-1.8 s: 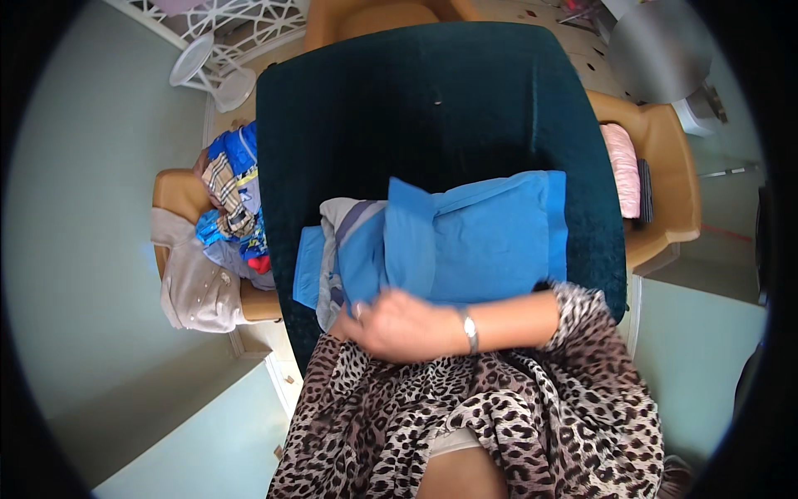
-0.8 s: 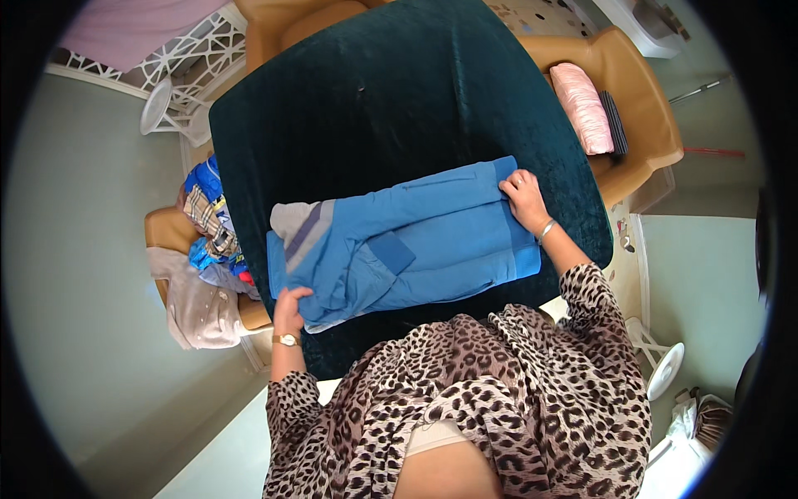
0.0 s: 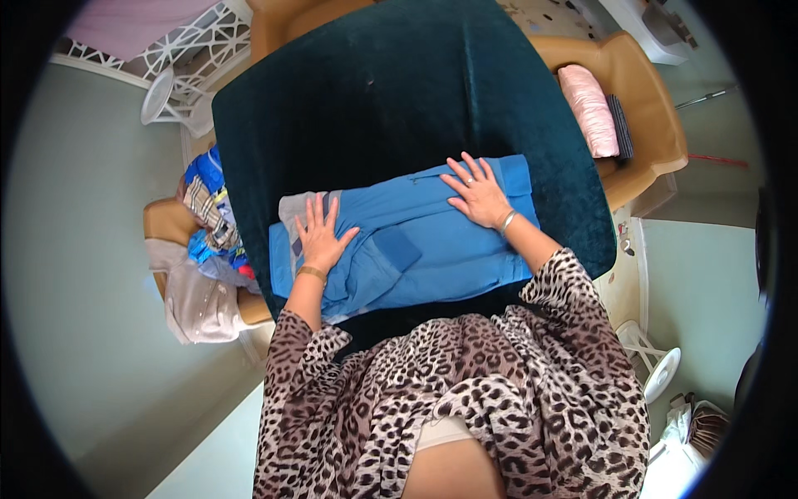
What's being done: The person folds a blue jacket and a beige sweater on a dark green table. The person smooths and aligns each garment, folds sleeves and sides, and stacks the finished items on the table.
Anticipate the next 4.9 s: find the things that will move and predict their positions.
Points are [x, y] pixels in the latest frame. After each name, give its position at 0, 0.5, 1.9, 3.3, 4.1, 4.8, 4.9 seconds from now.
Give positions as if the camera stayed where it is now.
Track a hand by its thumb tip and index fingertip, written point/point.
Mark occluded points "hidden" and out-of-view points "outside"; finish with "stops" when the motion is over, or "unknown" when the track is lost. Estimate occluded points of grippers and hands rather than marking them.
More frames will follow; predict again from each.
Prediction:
blue and gray jacket: [405, 242] [420, 230] [389, 241] [380, 240] [398, 236] stops
left hand: [356, 230]/[334, 198] [379, 264]/[359, 224] [302, 277]/[294, 271] [355, 284]/[360, 279] [348, 296]/[333, 280] [394, 283]/[364, 249] [393, 284]/[363, 250]
right hand: [450, 198]/[443, 175] [523, 223]/[528, 193] [381, 287]/[369, 274] [336, 182]/[324, 161] [388, 276]/[398, 268] [340, 239]/[327, 212] [341, 239]/[327, 213]

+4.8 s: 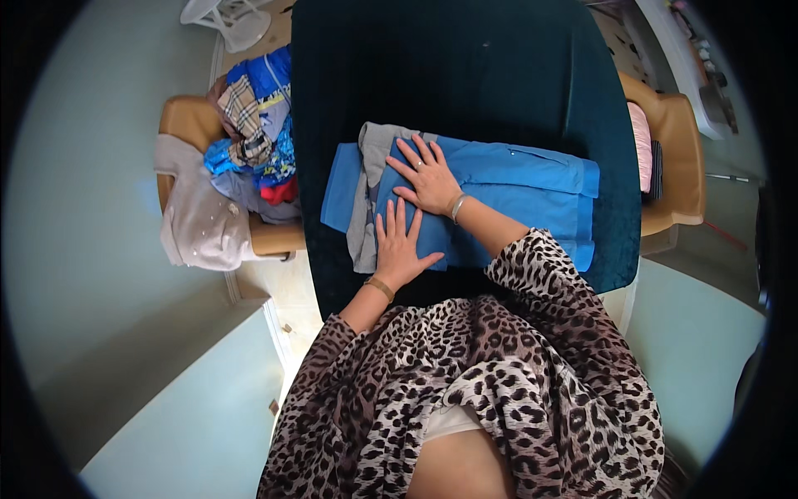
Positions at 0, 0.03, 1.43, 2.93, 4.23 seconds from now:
left hand: [440, 253]/[419, 209] [440, 253]/[418, 209] [422, 249]/[413, 218] [362, 246]/[352, 241] [384, 238]/[364, 210]
right hand: [397, 191]/[391, 158] [399, 192]/[392, 159] [428, 242]/[419, 212] [400, 261]/[388, 230] [425, 240]/[420, 210]

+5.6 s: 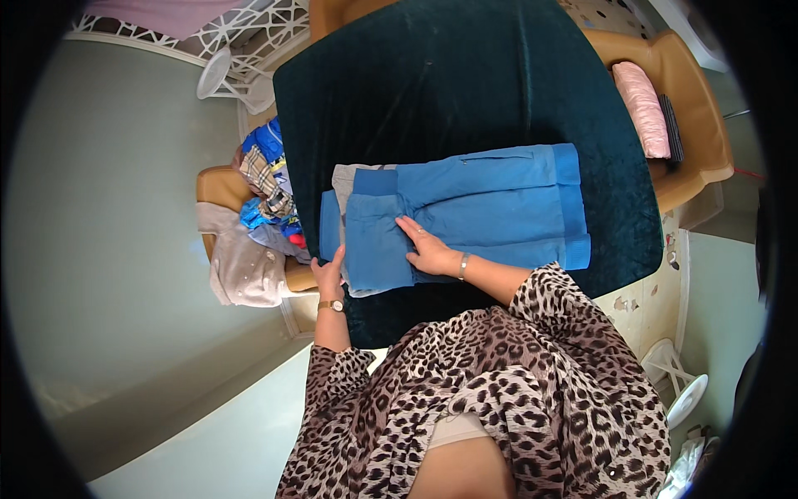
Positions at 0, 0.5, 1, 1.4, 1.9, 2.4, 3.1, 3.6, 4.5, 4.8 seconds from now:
left hand: [344, 246]/[317, 257] [346, 257]/[335, 259] [369, 278]/[364, 272] [366, 266]/[368, 268] [396, 248]/[377, 228] [404, 258]/[382, 232] [497, 222]/[490, 184] [374, 237]/[355, 217] [342, 244]/[339, 241] [423, 258]/[417, 252]
right hand: [404, 258]/[395, 221] [408, 279]/[394, 249] [400, 268]/[390, 250] [404, 278]/[384, 260] [397, 249]/[378, 231] [460, 215]/[452, 188] [572, 190]/[586, 183] [391, 228]/[382, 200] [405, 266]/[395, 228] [415, 265]/[405, 231]

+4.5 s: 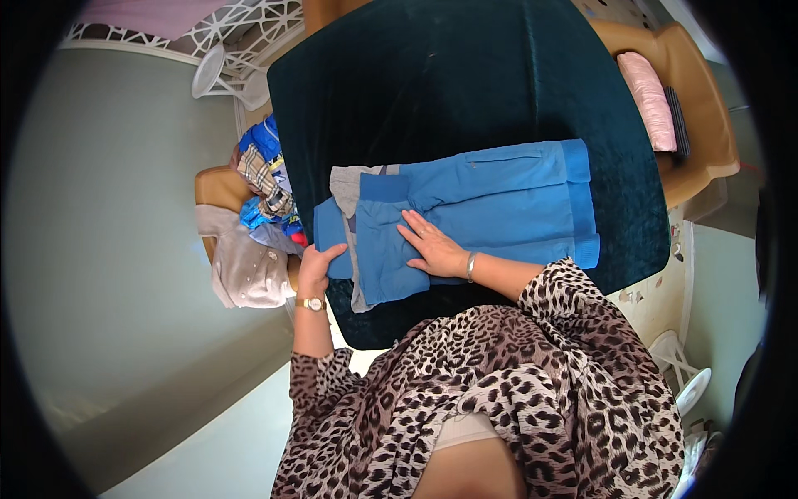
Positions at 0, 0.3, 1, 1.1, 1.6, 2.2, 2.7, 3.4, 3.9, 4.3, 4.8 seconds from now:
blue and gray jacket: [456, 217] [475, 213] [495, 217] [499, 215] [503, 216] [509, 212] [505, 212] [507, 210] [503, 206] stops
left hand: [345, 243]/[342, 239] [429, 257]/[422, 251] [469, 263]/[448, 221] [485, 257]/[460, 215] [504, 282]/[491, 242] [464, 279]/[450, 245] [493, 278]/[485, 236] [485, 264]/[476, 227] [476, 238]/[465, 208] [477, 204]/[459, 198] [464, 200]/[465, 203]
right hand: [410, 264]/[399, 226] [419, 263]/[409, 228] [487, 211]/[488, 200] [495, 200]/[494, 194] [439, 224]/[425, 192] [520, 199]/[543, 172] [497, 204]/[501, 172] [454, 207]/[449, 172] [532, 222]/[545, 206] [464, 240]/[464, 220] [567, 192]/[583, 196]

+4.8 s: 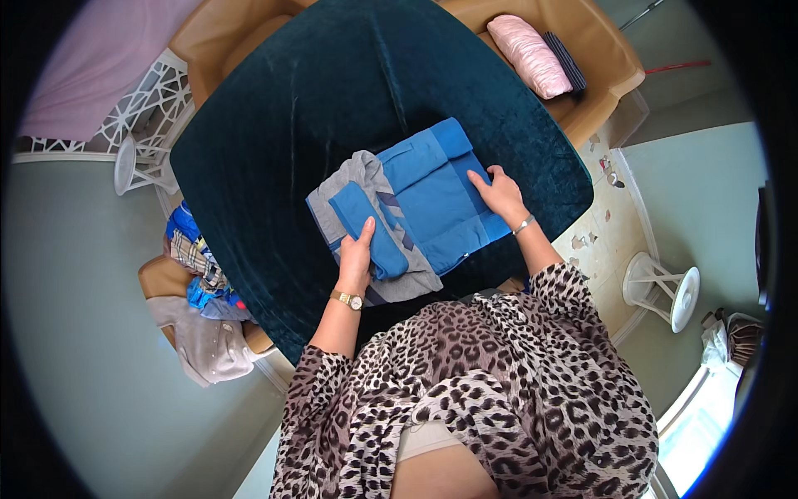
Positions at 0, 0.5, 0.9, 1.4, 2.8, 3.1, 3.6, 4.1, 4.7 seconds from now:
blue and gray jacket: [409, 210] [408, 214] [396, 219] [397, 232] [373, 235] [372, 233] [380, 227] stops
left hand: [371, 218]/[376, 220] [389, 212]/[405, 172] [416, 159]/[421, 144] [410, 175]/[412, 153] [363, 211]/[370, 211] [383, 206]/[391, 215] [402, 216]/[380, 213] [416, 198]/[390, 215] [410, 191]/[392, 206]
right hand: [472, 172]/[492, 170] [487, 195]/[496, 190] [468, 229]/[474, 222] [459, 240]/[459, 212] [394, 277]/[385, 232] [386, 239]/[386, 192] [427, 193]/[421, 167] [430, 191]/[423, 168] [445, 188]/[435, 172]

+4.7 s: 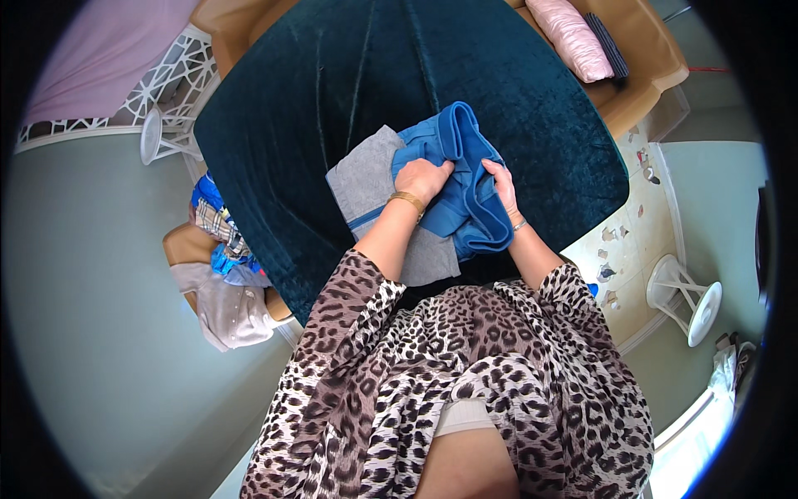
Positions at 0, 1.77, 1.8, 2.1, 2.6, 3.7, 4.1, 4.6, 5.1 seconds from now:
blue and gray jacket: [421, 197] [415, 215] [416, 216] [420, 218] [417, 212] [410, 211] [401, 216] stops
left hand: [448, 164]/[429, 179] [382, 208]/[393, 201] [382, 210]/[392, 204] [379, 210]/[388, 203] [385, 197]/[392, 194] [371, 200]/[381, 196] [345, 211]/[357, 204] [359, 196]/[361, 193] [402, 196]/[399, 189]
right hand: [484, 164]/[475, 147] [384, 177]/[365, 145] [380, 169]/[368, 150] [364, 173]/[370, 165] [439, 219]/[431, 189] [413, 248]/[390, 213] [407, 246]/[386, 212] [394, 240]/[377, 211] [386, 231]/[380, 221]

